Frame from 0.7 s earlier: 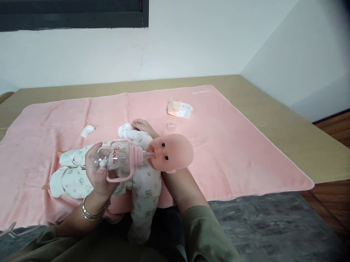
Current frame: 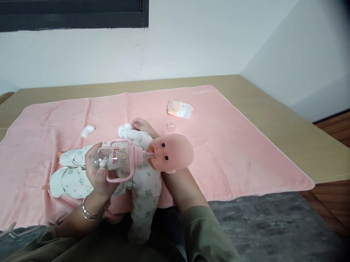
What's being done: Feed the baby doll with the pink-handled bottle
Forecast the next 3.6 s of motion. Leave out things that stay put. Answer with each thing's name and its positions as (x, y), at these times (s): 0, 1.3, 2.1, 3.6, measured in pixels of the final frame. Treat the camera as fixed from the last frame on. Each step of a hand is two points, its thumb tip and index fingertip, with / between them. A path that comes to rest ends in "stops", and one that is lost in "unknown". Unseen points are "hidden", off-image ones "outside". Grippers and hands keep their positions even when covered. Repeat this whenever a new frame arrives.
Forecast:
right hand: (130, 122)/(136, 133) (126, 121)/(132, 127) (130, 151)/(133, 145) (126, 126)/(129, 130)

